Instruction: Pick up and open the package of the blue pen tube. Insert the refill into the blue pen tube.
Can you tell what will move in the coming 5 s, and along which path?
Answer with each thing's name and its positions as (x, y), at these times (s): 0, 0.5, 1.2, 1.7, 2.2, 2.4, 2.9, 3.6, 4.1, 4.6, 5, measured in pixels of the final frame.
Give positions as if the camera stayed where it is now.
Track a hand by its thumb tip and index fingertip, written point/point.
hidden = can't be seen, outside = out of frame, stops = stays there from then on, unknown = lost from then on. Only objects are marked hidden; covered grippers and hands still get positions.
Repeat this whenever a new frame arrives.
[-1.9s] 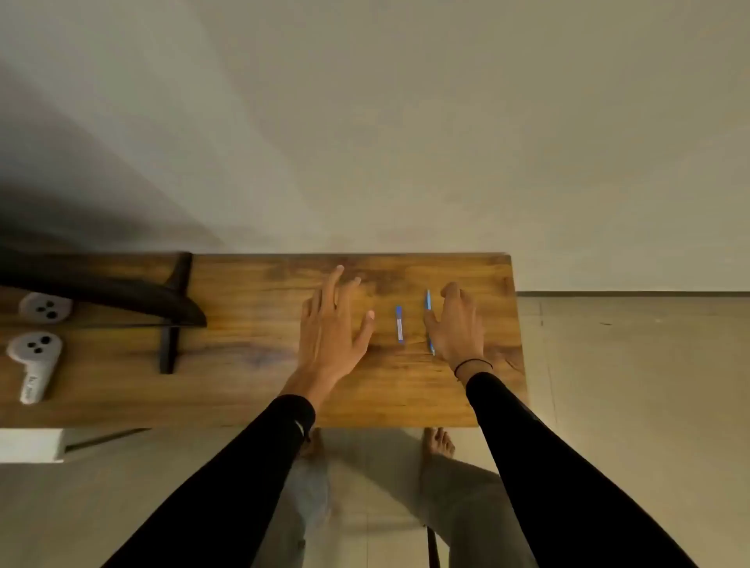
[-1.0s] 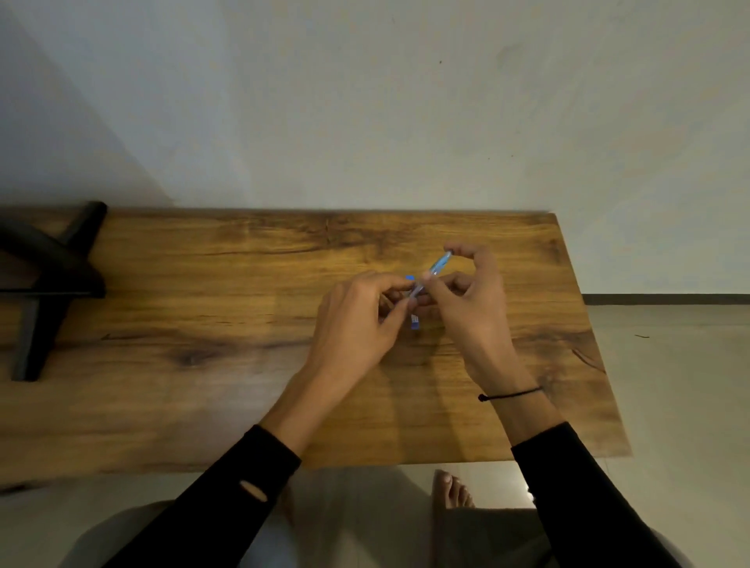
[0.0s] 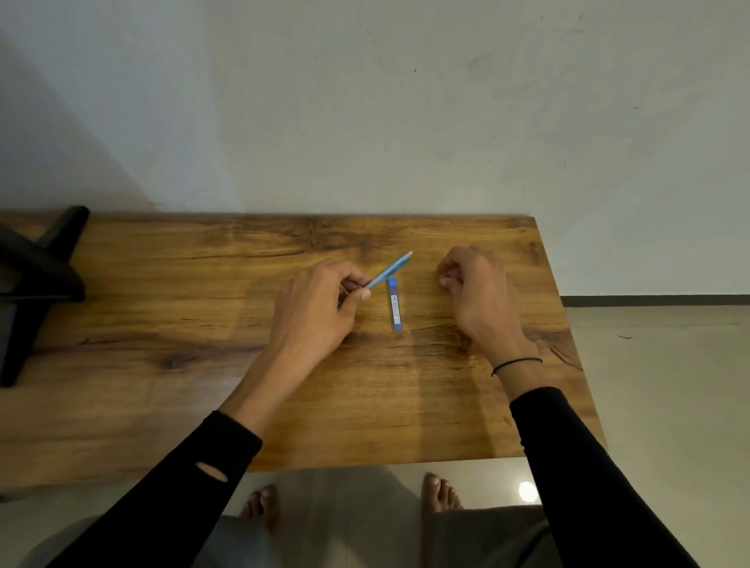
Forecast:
blue mechanical pencil: (373, 282) (376, 277) (352, 282) (357, 277) (371, 259) (372, 258) (366, 270) (377, 255) (373, 259) stops
clear lead refill case: (395, 307) (395, 307) (395, 307) (395, 307) (391, 290) (384, 295) (411, 285) (401, 263) (399, 268) (433, 227) (465, 288)
small blue refill case cap: (391, 282) (391, 282) (391, 282) (391, 282) (380, 271) (383, 280) (393, 301) (406, 330) stops
tiny white pencil eraser: (410, 253) (417, 253) hidden hidden hidden hidden hidden hidden (450, 296) stops
left hand: (368, 289)/(372, 280) (365, 284)/(371, 274) (350, 282)/(351, 274) (358, 271)/(348, 265) (369, 259)/(367, 265) (367, 263)/(369, 267) (385, 296)/(380, 298) (294, 232)/(395, 238) (285, 236)/(409, 232) (280, 230)/(409, 224) (254, 222)/(383, 207)
right hand: (451, 277)/(443, 268) (420, 255)/(419, 254) (451, 297)/(470, 304) (403, 278)/(428, 292) (388, 288)/(402, 292) (381, 294)/(393, 294) (405, 284)/(418, 289) (408, 272)/(408, 261) (462, 265)/(410, 265) (471, 224)/(449, 211) (466, 289)/(466, 281)

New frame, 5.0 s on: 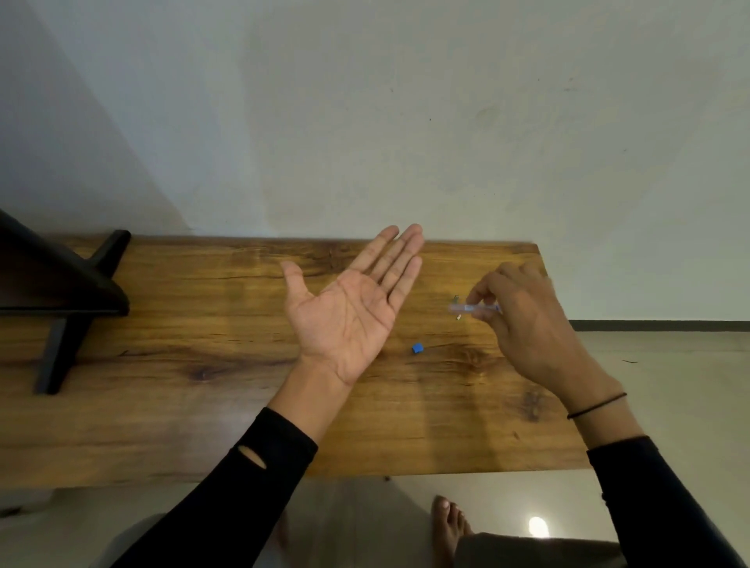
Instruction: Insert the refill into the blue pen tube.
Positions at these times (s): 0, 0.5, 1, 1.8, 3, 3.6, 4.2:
blue mechanical pencil: (390, 284) (390, 284) (390, 284) (379, 297) (444, 280) stops
clear lead refill case: (475, 309) (451, 340) stops
thin pencil lead: hidden hidden hidden hidden (490, 207) (475, 214) hidden
left hand: (288, 248)/(401, 235) (299, 248)/(413, 242) (314, 257)/(426, 262) (373, 239)/(397, 254) (438, 277)/(443, 283) (440, 275)/(446, 277) (437, 269)/(448, 265)
right hand: (476, 310)/(476, 303) (446, 334)/(448, 324) (429, 318)/(386, 308) (428, 269)/(429, 266) (485, 212)/(488, 213) (473, 225)/(475, 224) (508, 280)/(503, 277)

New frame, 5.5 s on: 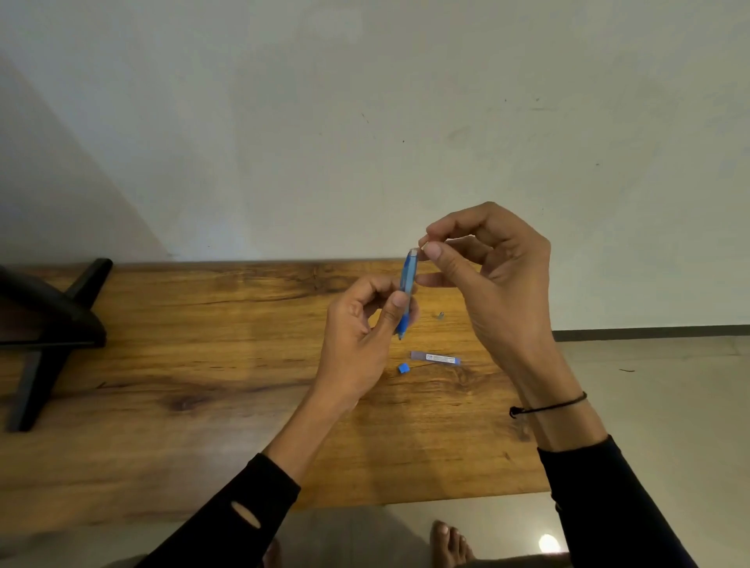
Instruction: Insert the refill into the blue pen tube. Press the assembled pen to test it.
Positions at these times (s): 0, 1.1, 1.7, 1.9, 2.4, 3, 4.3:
blue mechanical pencil: (407, 293) (404, 299) (391, 292) (390, 289) (400, 289) (401, 297) (575, 164)
translucent pencil end cap: (438, 314) (438, 314) (432, 290) (429, 281) (422, 255) (428, 265) (649, 50)
tiny white pencil eraser: (422, 247) (416, 268) (403, 255) (402, 255) (414, 262) hidden hidden
left hand: (404, 288)/(413, 286) (404, 301)/(403, 299) (388, 291)/(389, 291) (385, 291)/(386, 290) (393, 295)/(394, 293) (394, 302)/(396, 296) (341, 220)/(359, 230)
right hand: (430, 244)/(436, 233) (420, 266)/(422, 257) (436, 313)/(433, 315) (428, 273)/(431, 268) (424, 256)/(441, 225) (433, 264)/(434, 235) (641, 44)/(585, 155)

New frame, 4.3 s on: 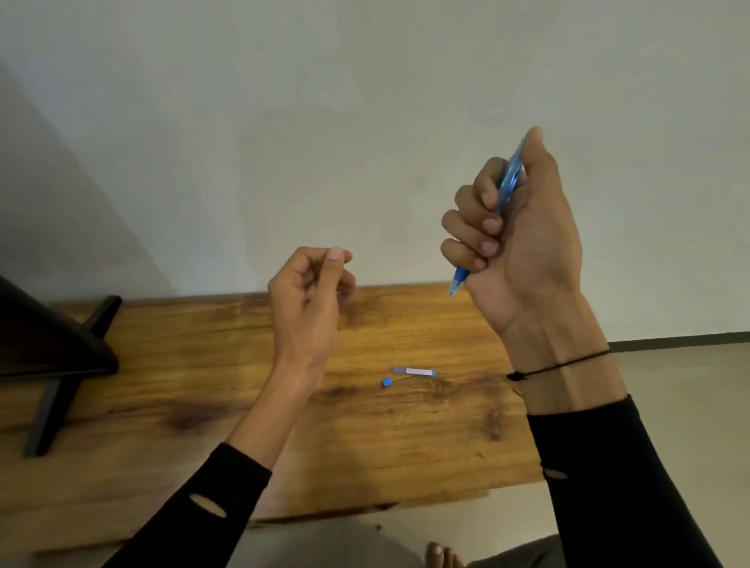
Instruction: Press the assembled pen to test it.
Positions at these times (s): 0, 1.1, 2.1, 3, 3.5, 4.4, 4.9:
blue mechanical pencil: (495, 211) (565, 168) (540, 181) (531, 187) (533, 184) (527, 186) (513, 182)
translucent pencil end cap: (521, 145) (662, 39) (619, 52) (601, 75) (608, 66) (598, 73) (562, 78)
left hand: (333, 254)/(348, 261) (355, 251)/(371, 263) (362, 254)/(380, 267) (363, 255)/(379, 271) (364, 257)/(379, 271) (365, 260)/(379, 270) (367, 264)/(379, 273)
right hand: (527, 135)/(496, 205) (621, 20)/(616, 142) (583, 34)/(580, 151) (575, 43)/(575, 152) (577, 34)/(574, 150) (573, 41)/(570, 156) (553, 52)/(518, 142)

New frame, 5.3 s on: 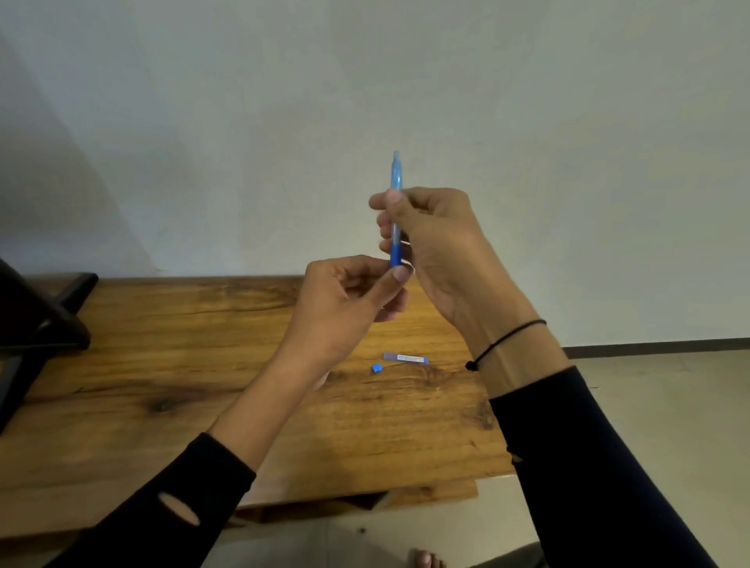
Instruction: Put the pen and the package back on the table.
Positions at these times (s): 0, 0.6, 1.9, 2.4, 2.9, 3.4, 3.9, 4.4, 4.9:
blue mechanical pencil: (396, 223) (430, 338) hidden (422, 345) (422, 345) (422, 345) hidden hidden hidden
clear lead refill case: (407, 358) (407, 358) (349, 305) (360, 312) (370, 312) (367, 319) (360, 317) (368, 330) (377, 346)
small blue refill case cap: (376, 368) (376, 368) (376, 368) (375, 336) (374, 301) (369, 299) (358, 292) (365, 307) (374, 325)
translucent pencil end cap: (396, 156) (416, 307) hidden hidden hidden hidden hidden hidden hidden
left hand: (402, 269)/(407, 277) (386, 321)/(385, 335) (350, 286)/(365, 294) (363, 301)/(375, 301) (372, 312)/(383, 316) (370, 312)/(379, 321) (365, 300)/(376, 305) (368, 315)/(378, 323) (347, 330)/(350, 330)
right hand: (396, 194)/(378, 210) (437, 330)/(438, 328) (383, 352)/(377, 347) (393, 298)/(392, 296) (381, 300)/(380, 295) (377, 302)/(376, 299) (368, 347)/(362, 288) (376, 352)/(373, 305) (374, 365)/(375, 316)

